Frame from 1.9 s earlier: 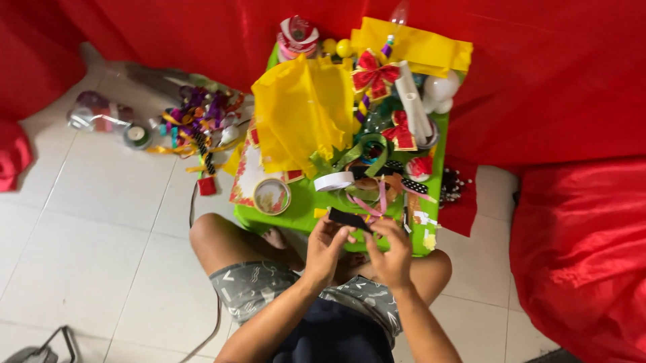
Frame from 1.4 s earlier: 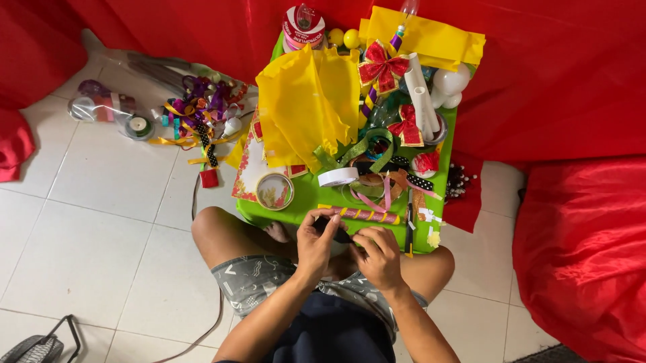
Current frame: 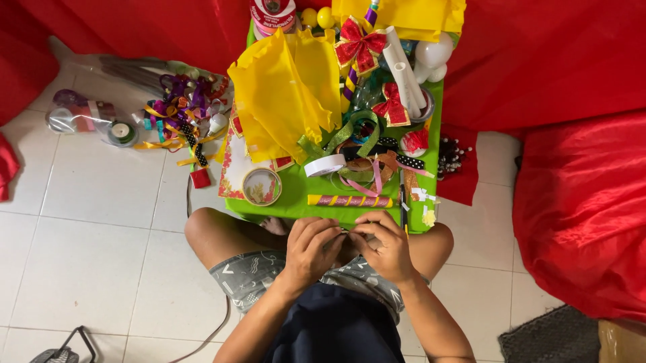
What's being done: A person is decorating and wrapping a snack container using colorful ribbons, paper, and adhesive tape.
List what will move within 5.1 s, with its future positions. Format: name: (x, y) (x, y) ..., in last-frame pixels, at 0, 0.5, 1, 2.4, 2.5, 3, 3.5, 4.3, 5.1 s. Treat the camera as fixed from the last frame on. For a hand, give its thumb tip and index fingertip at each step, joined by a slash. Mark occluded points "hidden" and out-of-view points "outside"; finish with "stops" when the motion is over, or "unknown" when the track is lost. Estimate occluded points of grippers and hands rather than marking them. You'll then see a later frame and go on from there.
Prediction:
black polka-dot ribbon strip: (343, 233) (352, 243) (360, 253) (342, 230) (342, 233) (341, 247) (341, 245) (306, 223) (299, 197)
left hand: (343, 232)/(340, 228) (352, 238)/(354, 242) (358, 247)/(360, 249) (348, 247)/(346, 251) (349, 250)/(346, 253) (338, 256)/(337, 252) (339, 255)/(337, 252) (307, 227)/(303, 235) (308, 203)/(300, 187)
right hand: (349, 234)/(353, 231) (352, 250)/(354, 251) (361, 250)/(362, 253) (356, 249)/(354, 249) (358, 248)/(355, 250) (429, 211)/(433, 202) (434, 222)/(433, 219) (373, 228)/(373, 217) (351, 165)/(352, 150)

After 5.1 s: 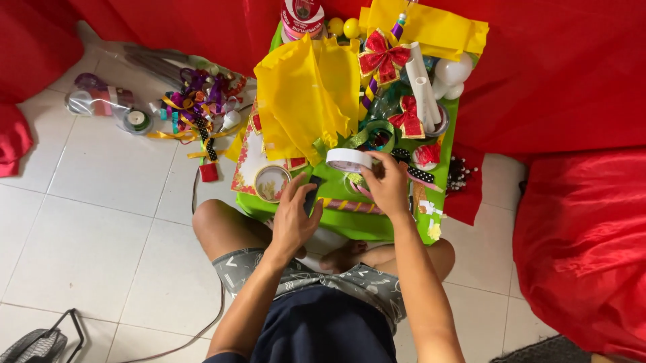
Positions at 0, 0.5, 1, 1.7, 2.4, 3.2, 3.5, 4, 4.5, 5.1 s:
white tape roll: (349, 160) (370, 207) (360, 229) (364, 231) (371, 215) (371, 225) (367, 235) (364, 239) (335, 217) (297, 205)
black and yellow craft knife: (411, 203) (411, 203) (411, 203) (411, 203) (411, 203) (411, 203) (411, 203) (411, 203) (408, 214) (396, 213)
left hand: (319, 201)/(314, 185) (354, 230)/(354, 207) (356, 236)/(361, 215) (352, 236)/(356, 222) (357, 225)/(353, 219) (347, 231)/(351, 224) (361, 249)/(365, 224) (351, 248)/(349, 239) (311, 226)/(319, 224) (268, 215)/(282, 212)
right hand: (363, 168)/(366, 154) (371, 220)/(366, 208) (373, 239)/(371, 221) (372, 248)/(369, 219) (362, 236)/(368, 223) (370, 245)/(372, 226) (366, 251)/(368, 233) (368, 266)/(378, 226) (405, 231)/(416, 220) (378, 220)/(387, 206)

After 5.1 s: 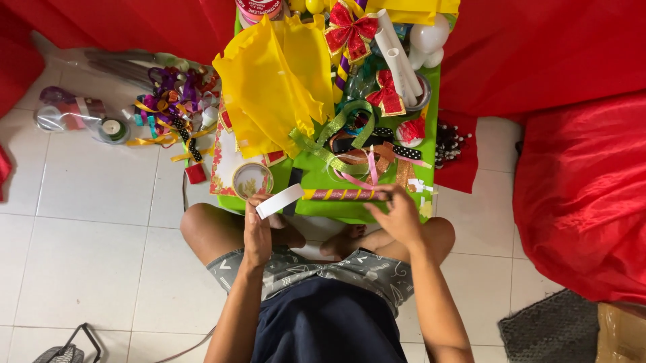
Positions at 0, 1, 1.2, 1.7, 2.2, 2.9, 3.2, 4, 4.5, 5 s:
white tape roll: (279, 202) (344, 200) (354, 201) (352, 197) (353, 198) (330, 191) (336, 206) (347, 207) (340, 212) (336, 206)
black and yellow craft knife: (384, 196) (407, 180) (391, 197) (381, 190) (378, 192) (386, 211) (395, 206) (381, 212) (370, 210) (361, 204)
pink and yellow ribbon-wrapped tube: (345, 195) (393, 164) stops
left hand: (250, 216)/(265, 211) (318, 205)/(333, 202) (334, 209)/(342, 204) (344, 208)/(342, 192) (344, 202)/(339, 189) (334, 215)/(339, 203) (328, 230)/(341, 213) (338, 222)/(324, 179) (352, 241)/(337, 188) (342, 228)/(340, 190)
right hand: (367, 205)/(375, 189) (383, 189)/(387, 168) (367, 212)/(368, 188) (359, 203)/(360, 188) (357, 206)/(359, 191) (362, 219)/(362, 212) (379, 222)/(373, 205) (354, 230)/(357, 221) (346, 225)/(348, 220) (343, 219)/(344, 213)

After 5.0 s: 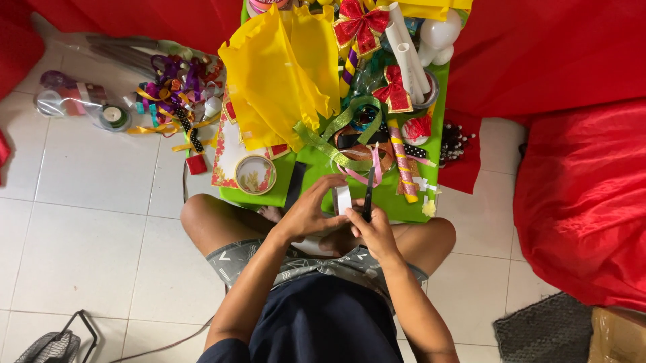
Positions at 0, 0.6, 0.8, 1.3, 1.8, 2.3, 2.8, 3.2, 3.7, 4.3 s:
white tape roll: (342, 199) (340, 189) (342, 186) stops
black and yellow craft knife: (368, 198) (386, 208) (371, 194) (366, 178) (367, 179) (368, 178) (361, 176) (362, 176) (371, 180) (362, 176)
left hand: (348, 221)/(348, 182) (348, 208)/(346, 171) (347, 202)/(349, 166) (348, 197)/(353, 163) stops
right hand: (349, 212)/(349, 206) (385, 213)/(382, 201) (384, 204)/(382, 193) (376, 189)/(375, 180) (378, 188)/(376, 180) (377, 187)/(376, 179) (371, 185)/(371, 177) (370, 186)/(370, 178) (377, 188)/(377, 180) (369, 185)/(370, 176)

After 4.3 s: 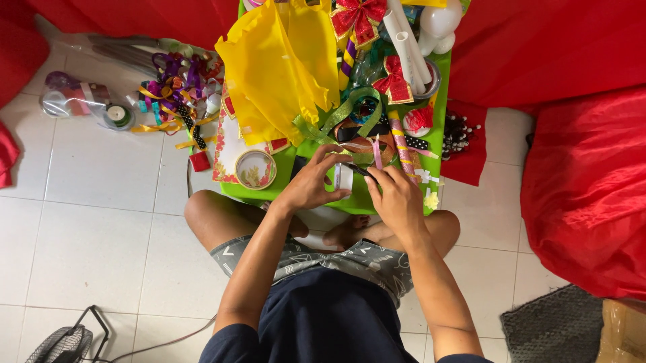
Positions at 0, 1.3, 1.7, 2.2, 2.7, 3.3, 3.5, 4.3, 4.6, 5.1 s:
white tape roll: (343, 178) (344, 178) (346, 180) (347, 175) (336, 152) (321, 143) stops
black and yellow craft knife: (360, 171) (370, 175) (369, 170) (392, 180) (372, 177) (361, 183) stops
small white piece of tape: hidden hidden hidden hidden hidden (302, 160) (312, 177) (335, 198) (347, 196) (361, 185)
left hand: (348, 195)/(351, 160) (349, 195)/(353, 159) (348, 198)/(354, 161) (346, 194)/(347, 154) (327, 167)/(316, 138) (274, 180)/(300, 151) (277, 192)/(312, 167) (314, 217)/(331, 195) (294, 201)/(292, 191) (294, 183)/(292, 167)
right hand: (367, 180)/(369, 172) (377, 185)/(380, 176) (374, 179)/(377, 171) (391, 186)/(394, 175) (378, 188)/(380, 179) (371, 188)/(369, 177) (347, 192)/(346, 184) (335, 205)/(337, 202) (349, 199)/(348, 197) (362, 201)/(364, 188)

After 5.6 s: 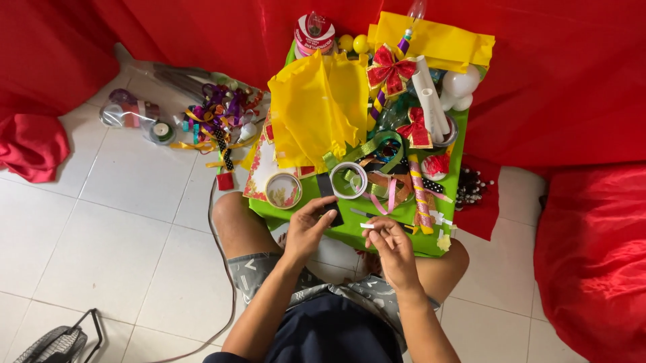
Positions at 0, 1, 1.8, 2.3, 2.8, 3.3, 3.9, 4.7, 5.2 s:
black polka-dot ribbon strip: (329, 199) (343, 199) (345, 200) (344, 200) (343, 200) (343, 200) (339, 198) stops
left hand: (336, 214)/(335, 198) (349, 223)/(353, 201) (351, 224)/(355, 202) (352, 225)/(356, 203) (353, 226)/(355, 204) (356, 229)/(355, 204) (350, 224)/(348, 200) stops
right hand: (372, 233)/(371, 226) (371, 227)/(369, 227) (371, 228)/(370, 227) (371, 228)/(370, 227) (372, 227)/(369, 227) (372, 228)/(370, 228) (378, 219)/(382, 206) (358, 219)/(352, 226) (356, 220)/(360, 204)

